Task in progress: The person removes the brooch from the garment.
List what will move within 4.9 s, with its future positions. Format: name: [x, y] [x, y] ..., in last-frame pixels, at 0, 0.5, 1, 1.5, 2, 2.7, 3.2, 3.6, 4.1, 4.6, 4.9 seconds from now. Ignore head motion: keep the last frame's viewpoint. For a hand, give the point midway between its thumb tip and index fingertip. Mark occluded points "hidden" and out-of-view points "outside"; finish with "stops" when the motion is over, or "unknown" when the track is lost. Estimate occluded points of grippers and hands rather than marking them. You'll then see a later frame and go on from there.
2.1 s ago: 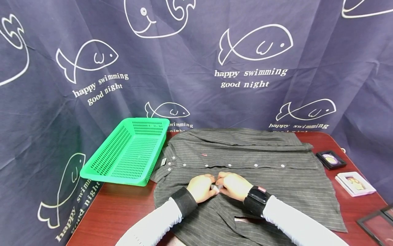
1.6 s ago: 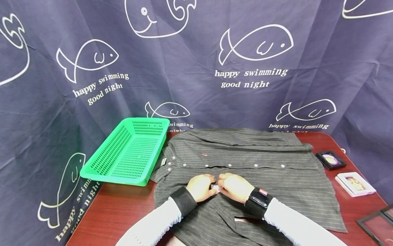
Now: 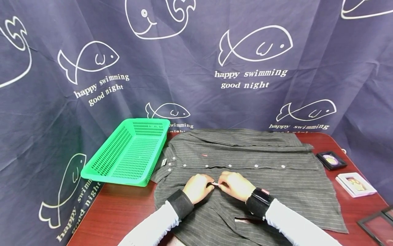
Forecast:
round pink pin badge: [216, 184] [216, 182] [217, 182] [216, 181] [217, 182] [217, 182] [218, 184] [218, 185] [217, 185] [218, 175] [219, 169]
right hand: [223, 187] [224, 184] [225, 184] [225, 183] [226, 183] [226, 183] [226, 183] [227, 185] [227, 185] [227, 176] [228, 170]

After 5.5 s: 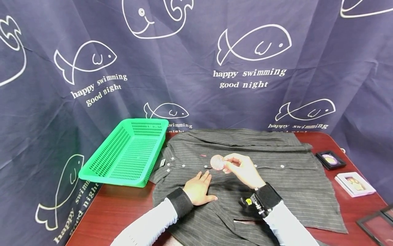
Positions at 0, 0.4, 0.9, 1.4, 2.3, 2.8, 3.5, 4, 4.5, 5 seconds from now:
round pink pin badge: [217, 162] [220, 159] [224, 160] [227, 159] [228, 157] [226, 158] [222, 160] stops
left hand: [217, 188] [217, 187] [217, 187] [220, 181] [220, 158] [223, 162] [221, 164] stops
right hand: [227, 164] [229, 159] [234, 160] [237, 159] [238, 158] [236, 159] [232, 162] [232, 164] [233, 162] [236, 155]

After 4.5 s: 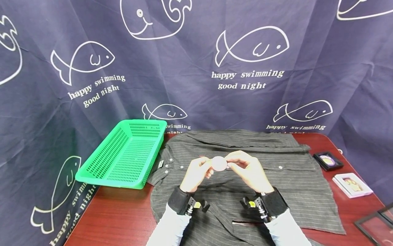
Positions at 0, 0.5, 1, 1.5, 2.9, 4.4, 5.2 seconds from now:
right hand: [231, 163] [234, 156] [227, 162] [225, 167] [225, 167] [225, 167] [227, 164]

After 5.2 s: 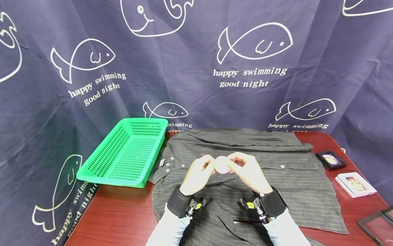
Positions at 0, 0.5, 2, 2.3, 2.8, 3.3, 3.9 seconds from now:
round pink pin badge: [222, 165] [221, 164] [221, 164] [223, 164] [224, 165] [232, 163] hidden
right hand: [229, 164] [234, 160] [231, 167] [233, 168] [235, 169] [244, 169] unknown

